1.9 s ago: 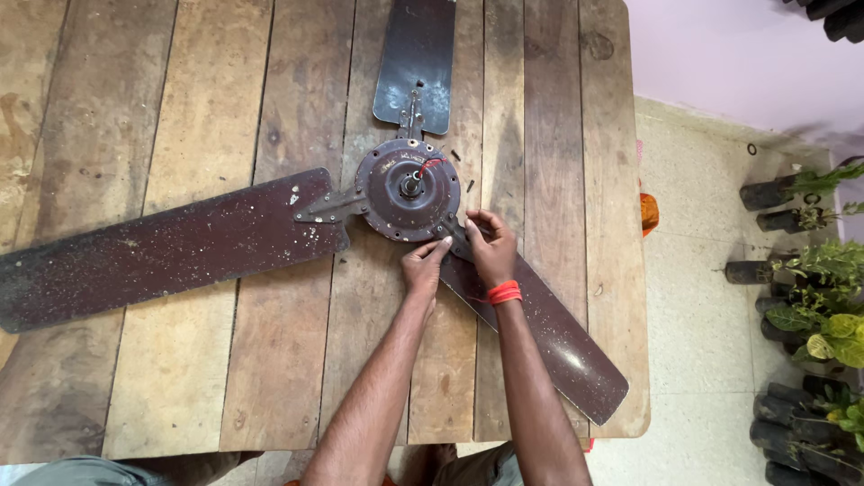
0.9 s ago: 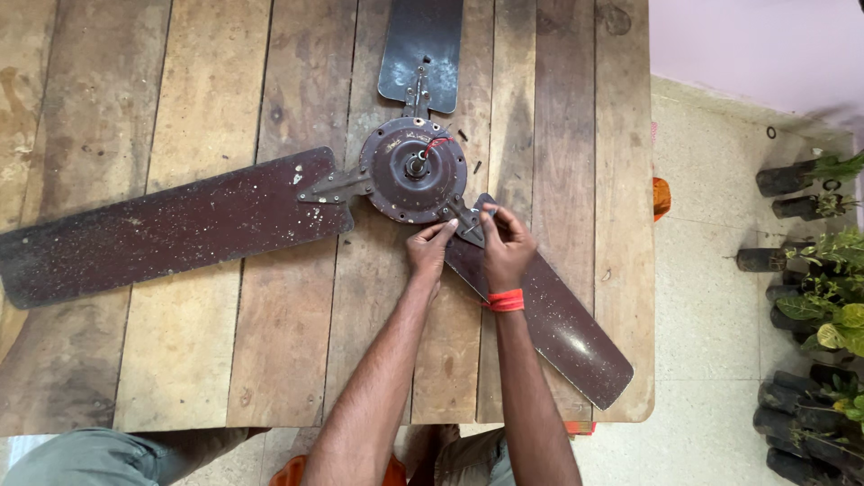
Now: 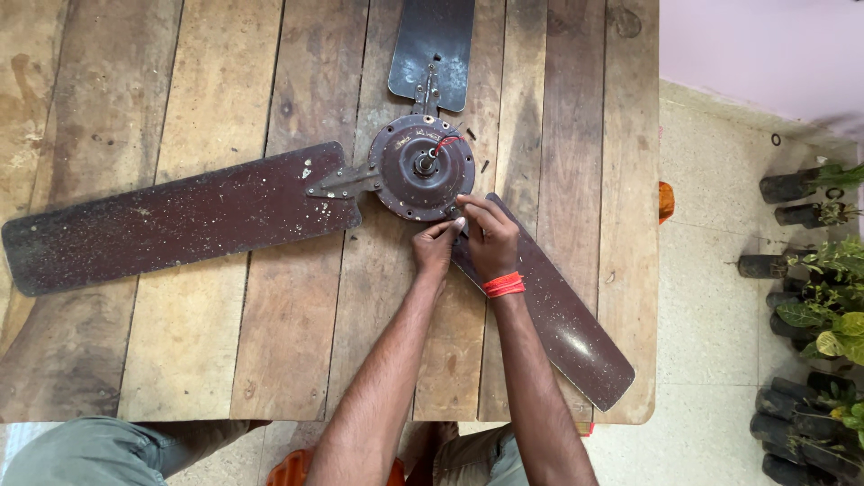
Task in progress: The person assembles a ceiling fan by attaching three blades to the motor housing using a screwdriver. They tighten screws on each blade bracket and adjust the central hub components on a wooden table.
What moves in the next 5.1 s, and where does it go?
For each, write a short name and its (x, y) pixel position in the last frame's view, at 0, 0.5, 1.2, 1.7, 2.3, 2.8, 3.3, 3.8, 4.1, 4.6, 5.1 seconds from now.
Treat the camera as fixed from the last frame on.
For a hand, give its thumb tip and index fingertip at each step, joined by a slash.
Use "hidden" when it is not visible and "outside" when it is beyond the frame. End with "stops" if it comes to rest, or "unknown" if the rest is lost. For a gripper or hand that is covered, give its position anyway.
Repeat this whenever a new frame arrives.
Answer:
thin metal hex key: (458, 207) (462, 198) (466, 202) (475, 189) (473, 191) (494, 187) (491, 143) (495, 110) stops
left hand: (460, 223)/(460, 220) (458, 223)/(459, 221) (458, 223)/(459, 220) (458, 224)/(458, 223) (460, 223)/(457, 222) (458, 223)/(455, 222) (460, 221)/(455, 230) (459, 222)/(446, 248) (435, 229)/(432, 259) (395, 92)/(389, 98) (418, 114)/(409, 116)
right hand: (466, 210)/(462, 203) (460, 203)/(466, 190) (463, 202)/(473, 199) (473, 192)/(481, 183) (469, 190)/(478, 182) (504, 179)/(508, 182) (499, 150)/(502, 139) (501, 118)/(506, 118) (502, 119)/(509, 123) stops

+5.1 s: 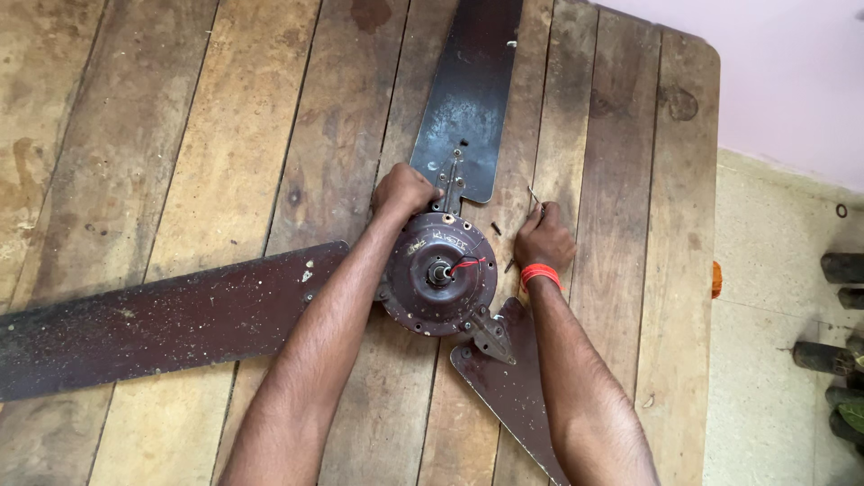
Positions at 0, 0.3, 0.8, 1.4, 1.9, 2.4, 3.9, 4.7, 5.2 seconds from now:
thin metal hex key: (533, 196) (532, 194) (531, 195) (538, 196) (536, 182) (463, 147) (541, 208) stops
left hand: (441, 195)/(432, 195) (441, 189)/(435, 190) (436, 190)/(434, 191) (420, 166)/(396, 123) (435, 181)/(411, 127) (429, 172)/(409, 131) (431, 215)/(432, 198) (406, 164)/(399, 173) (431, 160)/(426, 173)
right hand: (537, 206)/(542, 209) (537, 207)/(542, 207) (535, 206)/(540, 207) (538, 212)/(547, 198) (536, 191)/(537, 185) (469, 159)/(466, 150) (542, 224)/(541, 216) stops

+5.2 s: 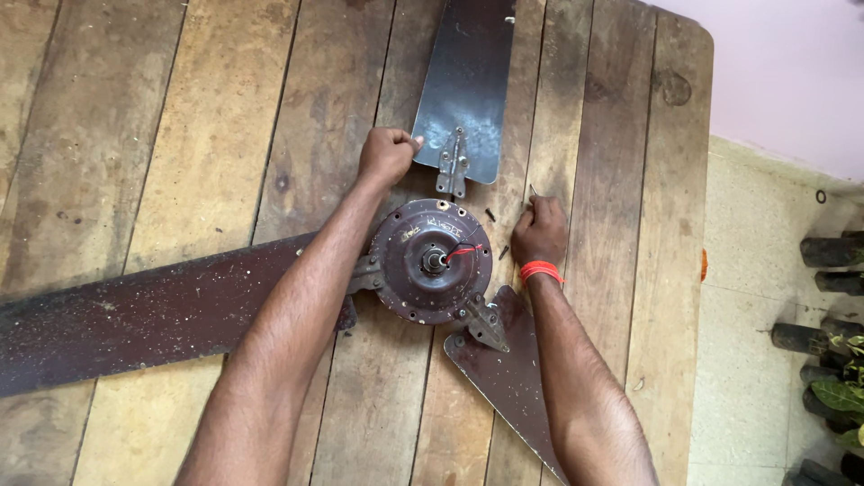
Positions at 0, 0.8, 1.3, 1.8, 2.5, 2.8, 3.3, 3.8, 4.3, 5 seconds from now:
dark glossy fan blade with bracket: (467, 78) (472, 90) (473, 90) (478, 93) stops
left hand: (423, 141)/(418, 155) (424, 161)/(417, 171) (425, 163)/(413, 171) (426, 163)/(415, 172) (428, 163)/(417, 167) (430, 165)/(418, 170) (431, 163)/(419, 168) (429, 158)/(412, 167) (427, 189)/(452, 181) (440, 197)/(441, 200)

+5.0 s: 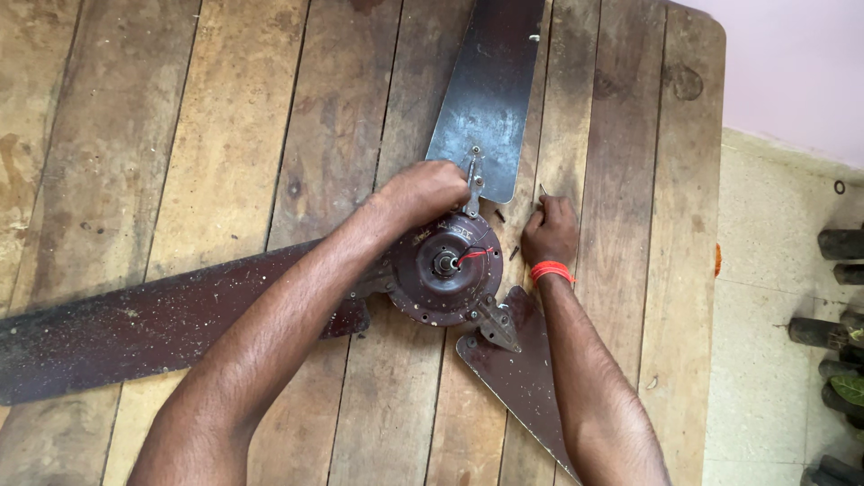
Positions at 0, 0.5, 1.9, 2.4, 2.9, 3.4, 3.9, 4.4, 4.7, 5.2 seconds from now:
left hand: (451, 198)/(452, 202) (452, 200)/(451, 199) (448, 206)/(451, 205) (456, 213)/(454, 202) (455, 206)/(465, 180) (469, 304)/(424, 201) (472, 304)/(448, 190) (467, 302)/(442, 191) (466, 303)/(447, 194) (467, 303)/(450, 196)
right hand: (542, 211)/(541, 199) (542, 210)/(542, 199) (542, 211)/(541, 200) (542, 211)/(540, 201) (542, 211)/(541, 200) (545, 209)/(546, 194) (548, 206)/(548, 194) (522, 180)/(528, 179) (512, 182)/(520, 179) (511, 185)/(519, 183)

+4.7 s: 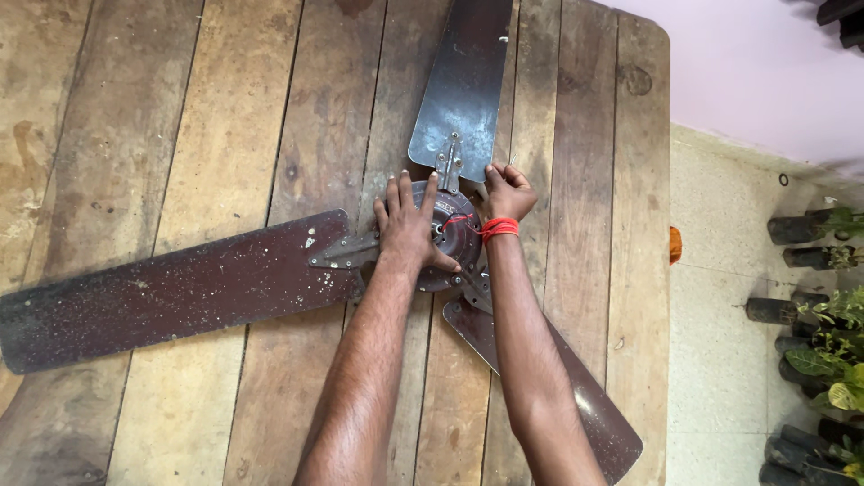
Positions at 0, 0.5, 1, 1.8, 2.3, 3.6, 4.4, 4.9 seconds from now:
thin metal hex key: hidden hidden hidden (466, 199) hidden (468, 194) (469, 191) (481, 182)
right hand: (492, 165)/(499, 163) (491, 166)/(498, 165) (492, 167)/(501, 165) (459, 185)/(462, 177) (459, 184)/(461, 176) (456, 189)/(465, 184) (457, 189)/(468, 180) (488, 179)/(489, 178)

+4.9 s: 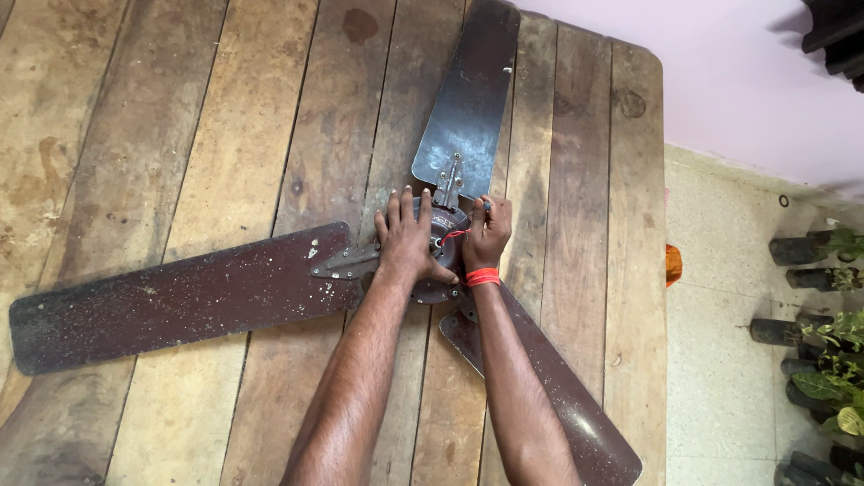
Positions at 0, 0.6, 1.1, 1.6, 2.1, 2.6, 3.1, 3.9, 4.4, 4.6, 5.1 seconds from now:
thin metal hex key: (473, 201) (467, 199) (467, 202) (467, 201) (472, 203) (456, 185) (447, 190) (444, 191) (447, 192) stops
right hand: (479, 199)/(480, 198) (469, 200)/(474, 191) (462, 202)/(470, 185) (463, 201)/(480, 179) (467, 200)/(481, 180) (450, 189)/(460, 166) (447, 192)/(454, 168) (441, 190)/(449, 170) (442, 190)/(454, 172) (443, 192)/(453, 175) (444, 191)/(457, 168)

